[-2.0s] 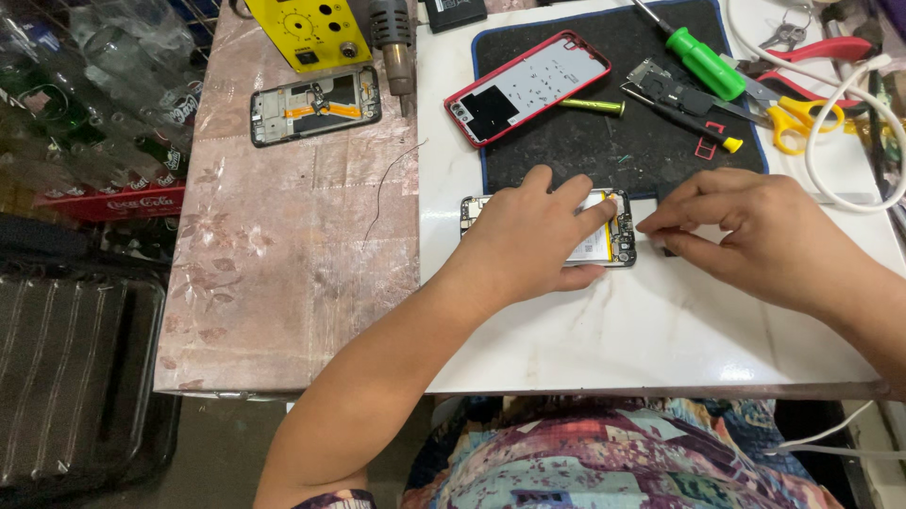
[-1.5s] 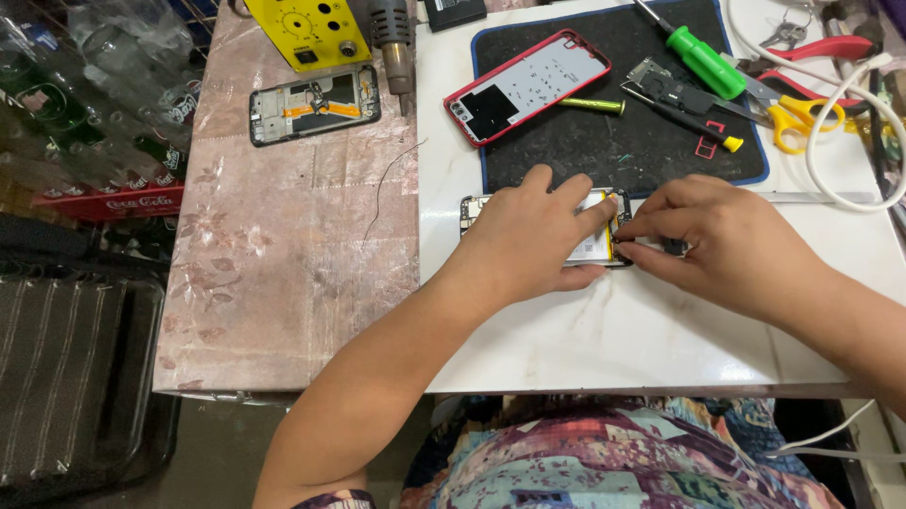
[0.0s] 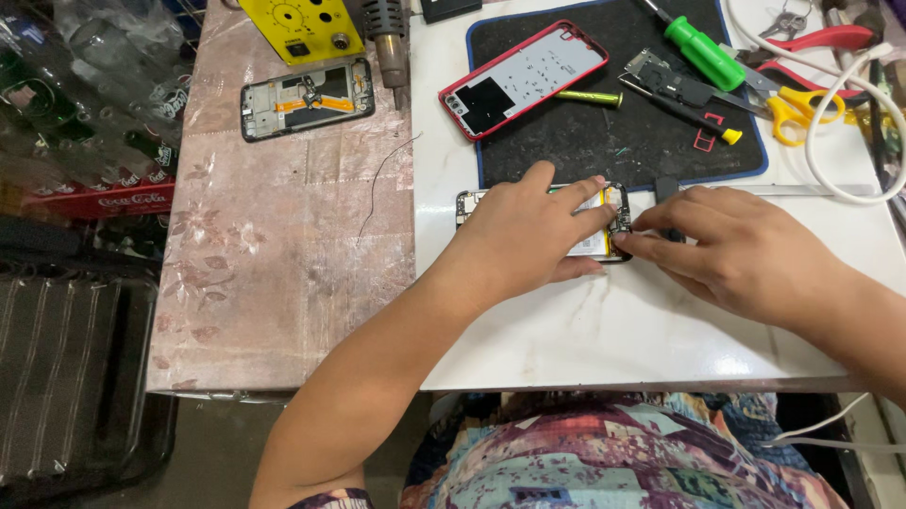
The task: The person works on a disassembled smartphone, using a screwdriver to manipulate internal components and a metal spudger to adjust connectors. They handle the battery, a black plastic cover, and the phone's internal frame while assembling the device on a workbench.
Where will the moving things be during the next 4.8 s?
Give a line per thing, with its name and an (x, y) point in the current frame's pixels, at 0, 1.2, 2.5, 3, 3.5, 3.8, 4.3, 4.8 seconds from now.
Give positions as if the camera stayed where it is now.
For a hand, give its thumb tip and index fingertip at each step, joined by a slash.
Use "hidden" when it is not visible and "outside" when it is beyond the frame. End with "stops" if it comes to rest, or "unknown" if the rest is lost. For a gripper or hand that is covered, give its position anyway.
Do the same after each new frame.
left hand: (599, 275)/(607, 211) (597, 278)/(613, 173) (601, 274)/(618, 194) (602, 273)/(620, 203) (597, 278)/(606, 225) (595, 275)/(606, 222) (596, 272)/(603, 221) (591, 273)/(613, 234)
right hand: (680, 272)/(622, 240) (651, 247)/(654, 225) (653, 248)/(649, 227) (646, 251)/(628, 230) (647, 250)/(619, 228) (661, 248)/(628, 224) (680, 269)/(626, 230) (661, 257)/(628, 231)

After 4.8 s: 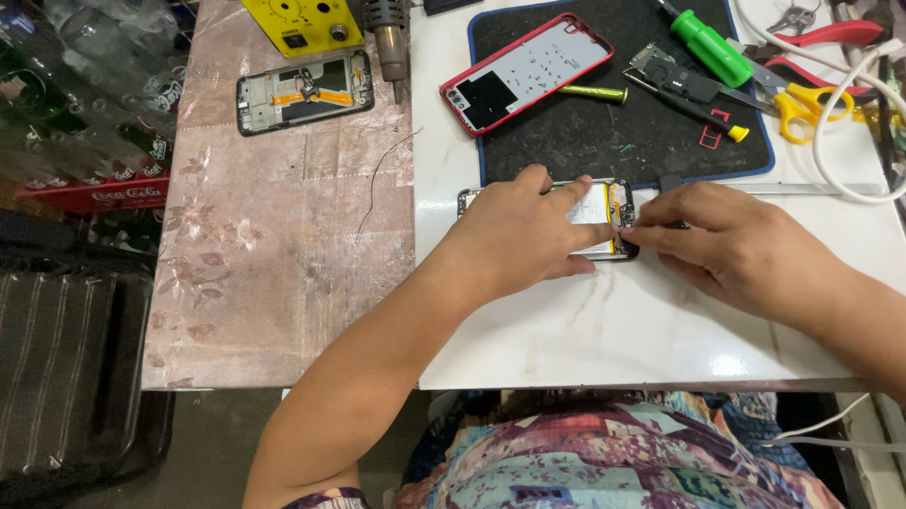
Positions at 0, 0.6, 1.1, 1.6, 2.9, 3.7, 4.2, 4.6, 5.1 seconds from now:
left hand: (593, 275)/(615, 235) (593, 276)/(613, 234) (593, 276)/(611, 233) (593, 229)/(614, 221) (593, 226)/(604, 218) (593, 240)/(607, 235) (589, 240)/(604, 236) stops
right hand: (664, 259)/(631, 233) (684, 267)/(636, 234) (659, 260)/(629, 234) (650, 245)/(636, 228) (648, 246)/(634, 225) (669, 253)/(640, 230) (666, 256)/(639, 235) (664, 257)/(635, 234) (684, 265)/(633, 233)

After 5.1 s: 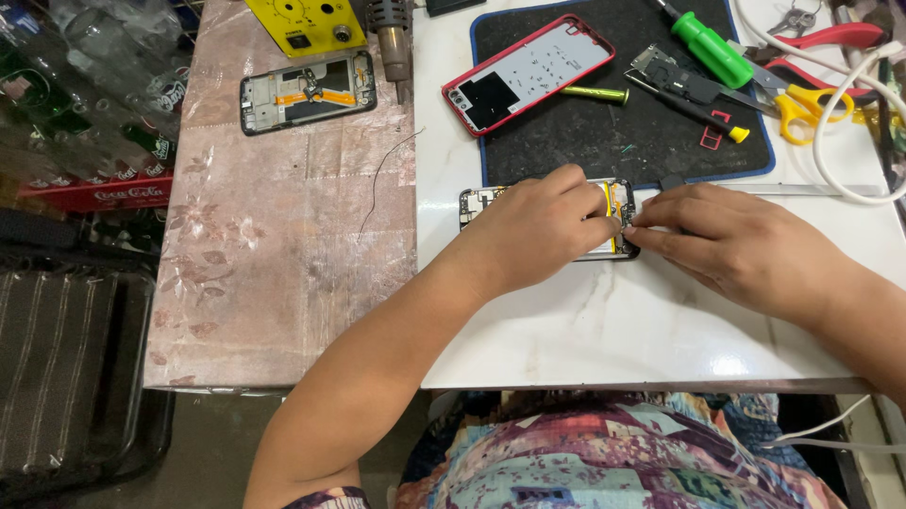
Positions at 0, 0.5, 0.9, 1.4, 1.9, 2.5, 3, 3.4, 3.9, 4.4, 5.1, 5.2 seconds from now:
left hand: (589, 234)/(598, 232) (595, 236)/(607, 234) (597, 236)/(608, 233) (597, 240)/(605, 239) (586, 236)/(604, 231) (585, 232)/(591, 231) (583, 232)/(591, 228) (584, 232)/(591, 232) (585, 231)/(590, 232) (588, 235)/(602, 235) (580, 224)/(613, 212) (579, 217)/(613, 203)
right hand: (683, 263)/(633, 230) (679, 264)/(631, 228) (685, 261)/(629, 227) (686, 266)/(634, 236) (673, 257)/(639, 234) (676, 260)/(636, 228) (674, 260)/(636, 229) (673, 260)/(631, 227) (672, 258)/(627, 228) (673, 261)/(630, 229) (676, 217)/(650, 197) (673, 220)/(647, 199)

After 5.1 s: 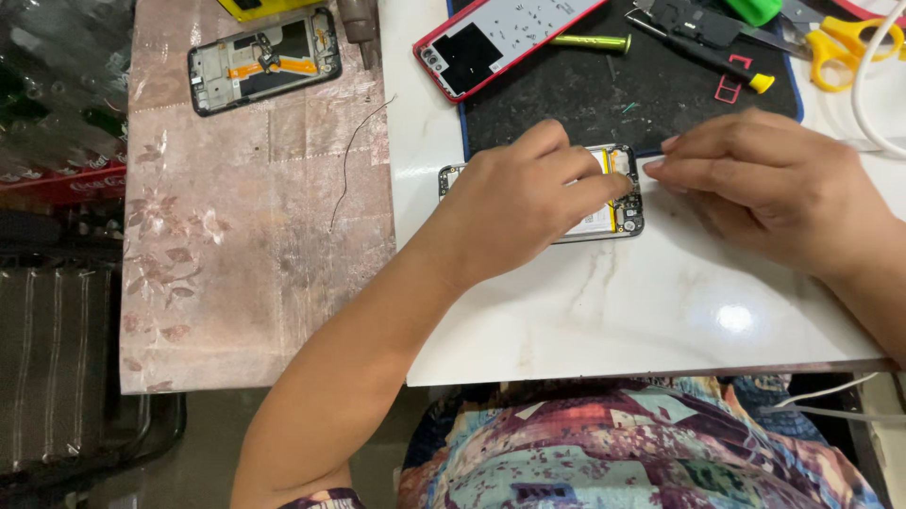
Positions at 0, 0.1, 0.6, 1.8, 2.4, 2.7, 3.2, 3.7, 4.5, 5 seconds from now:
left hand: (581, 202)/(618, 187) (579, 194)/(619, 177) (538, 173)/(547, 130) (469, 168)/(488, 155) (454, 165)/(475, 157) (474, 164)/(475, 161) (472, 162)/(478, 160) (474, 156)/(481, 156) (474, 158)/(490, 149) (468, 163)/(495, 158)
right hand: (693, 188)/(662, 167) (690, 191)/(658, 169) (680, 188)/(658, 158) (598, 176)/(555, 155) (597, 174)/(554, 154) (581, 171)/(555, 150) (585, 176)/(554, 158) (583, 174)/(557, 160) (591, 171)/(558, 155) (583, 171)/(559, 155)

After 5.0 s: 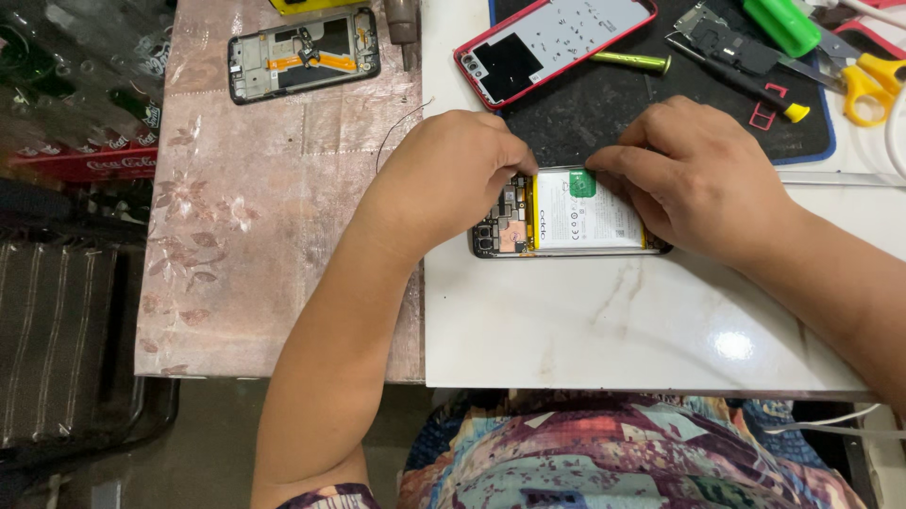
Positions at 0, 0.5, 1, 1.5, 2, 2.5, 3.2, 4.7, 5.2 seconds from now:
opened smartphone with white battery: (569, 212) (570, 211) (576, 210) (569, 212) (551, 211) stops
left hand: (503, 167)/(529, 164) (553, 192)/(554, 180) (601, 256)/(570, 191) (600, 270)/(598, 173) (598, 266)/(597, 169) (602, 264)/(604, 168) (604, 262)/(613, 170) (606, 260)/(619, 177) (605, 261)/(615, 178)
right hand: (615, 183)/(595, 166) (623, 186)/(595, 168) (665, 187)/(622, 171) (680, 190)/(638, 175) (671, 188)/(623, 171) (677, 188)/(647, 171) (693, 208)/(638, 192) (811, 127)/(808, 99) (798, 192)/(782, 163)

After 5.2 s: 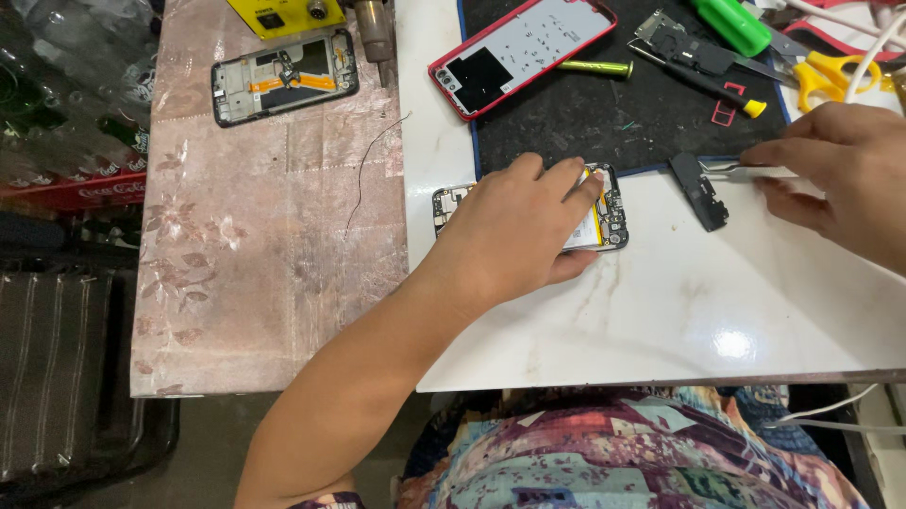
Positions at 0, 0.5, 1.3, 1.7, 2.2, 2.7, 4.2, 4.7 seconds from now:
metal tweezers: (796, 173) (829, 137) (666, 215) stops
left hand: (585, 260)/(590, 179) (586, 259)/(592, 177) (585, 260)/(598, 163) (586, 260)/(594, 164) (586, 260)/(597, 165) (588, 262)/(599, 154) (585, 262)/(597, 202) (587, 264)/(598, 205)
right hand: (769, 183)/(751, 156) (816, 128)/(798, 101) (675, 233)/(655, 203) (678, 232)/(661, 201) (677, 233)/(653, 206) (681, 236)/(651, 208) (702, 252)/(645, 210) (698, 250)/(651, 213)

